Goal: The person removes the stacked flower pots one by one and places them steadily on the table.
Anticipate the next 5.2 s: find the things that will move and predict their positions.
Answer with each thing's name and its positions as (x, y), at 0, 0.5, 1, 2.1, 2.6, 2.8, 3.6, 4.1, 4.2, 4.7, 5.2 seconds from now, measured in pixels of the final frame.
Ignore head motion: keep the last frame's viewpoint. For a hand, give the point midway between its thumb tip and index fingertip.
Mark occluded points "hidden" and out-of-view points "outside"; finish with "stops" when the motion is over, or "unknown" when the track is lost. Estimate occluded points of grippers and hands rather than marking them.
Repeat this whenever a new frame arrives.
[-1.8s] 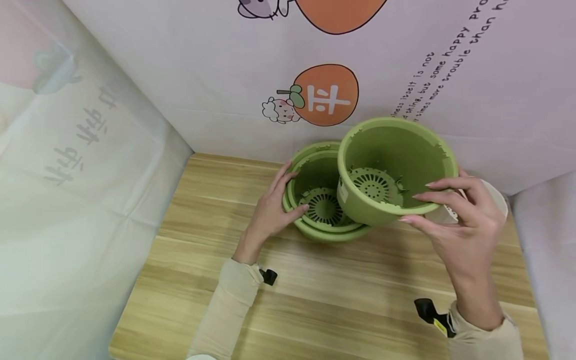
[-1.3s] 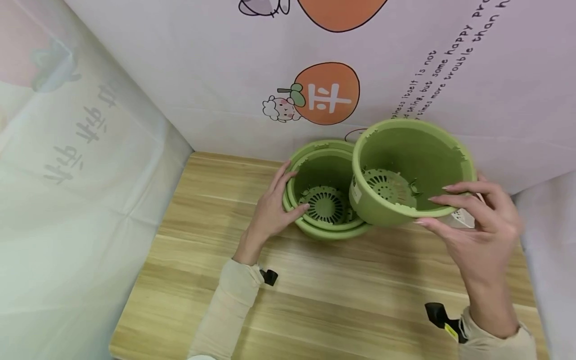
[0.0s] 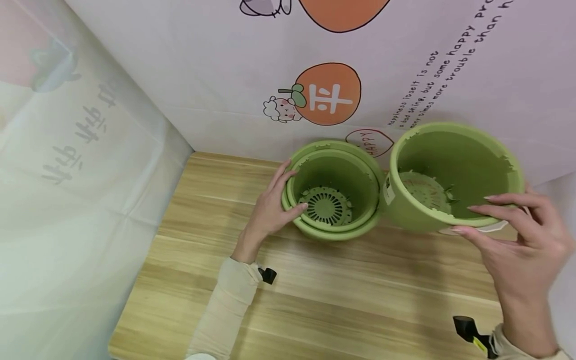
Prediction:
small green plastic flower pot: (451, 179) (466, 180) (466, 180) (449, 195) (444, 201) (442, 201) (432, 209) (430, 212) (429, 213) (423, 217) (421, 217)
right hand: (472, 214) (484, 214) (483, 217) (466, 232) (459, 236) (460, 237) (448, 242) (447, 245) (445, 246) (439, 249) (435, 247)

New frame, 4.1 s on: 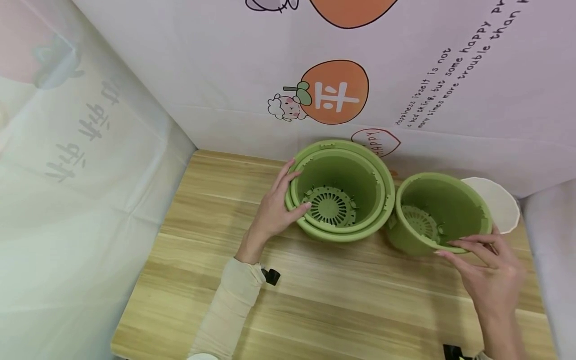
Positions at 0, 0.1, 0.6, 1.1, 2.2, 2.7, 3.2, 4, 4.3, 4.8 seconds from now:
small green plastic flower pot: (439, 215) (437, 216) (432, 219) (429, 219) stops
left hand: (311, 187) (311, 188) (312, 187) (312, 187) (312, 188) (312, 188) (313, 187) (309, 193) (309, 196) (312, 200)
right hand: (456, 249) (454, 249) (447, 252) (443, 251) (436, 251) (432, 256) (433, 250) (431, 232) (427, 228) (411, 221)

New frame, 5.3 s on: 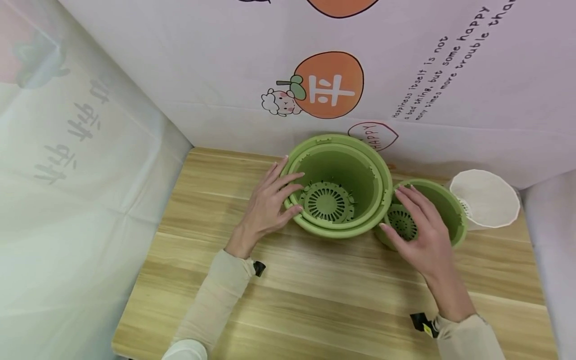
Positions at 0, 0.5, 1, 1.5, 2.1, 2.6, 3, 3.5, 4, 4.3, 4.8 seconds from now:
left hand: (307, 198) (307, 197) (305, 197) (307, 206) (308, 207) (308, 209) (307, 211) (308, 212) (307, 218) stops
right hand: (395, 209) (386, 205) stops

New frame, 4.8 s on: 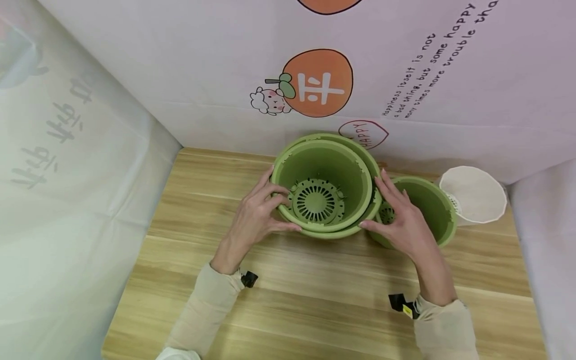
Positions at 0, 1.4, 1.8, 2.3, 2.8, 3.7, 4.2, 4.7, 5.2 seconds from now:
medium green plastic flower pot: (322, 185) (324, 174) (323, 171) (323, 167) (319, 170) (321, 168) (327, 166) (328, 166) (327, 161)
left hand: (298, 219) (303, 208) (301, 203) (300, 202) (300, 202) (301, 198) (303, 198) (304, 197) (301, 193)

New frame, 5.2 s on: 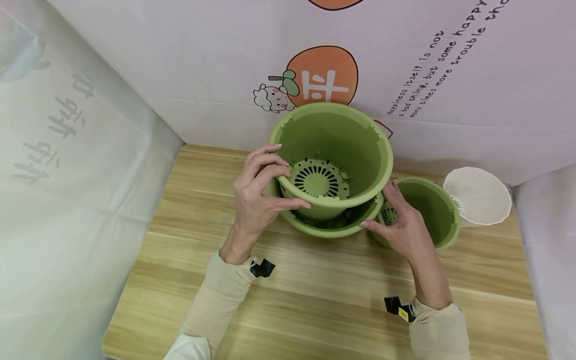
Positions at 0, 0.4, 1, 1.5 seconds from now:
medium green plastic flower pot: (331, 160) (332, 155) (330, 144) (317, 132)
left hand: (304, 192) (305, 186) (304, 178) (288, 171)

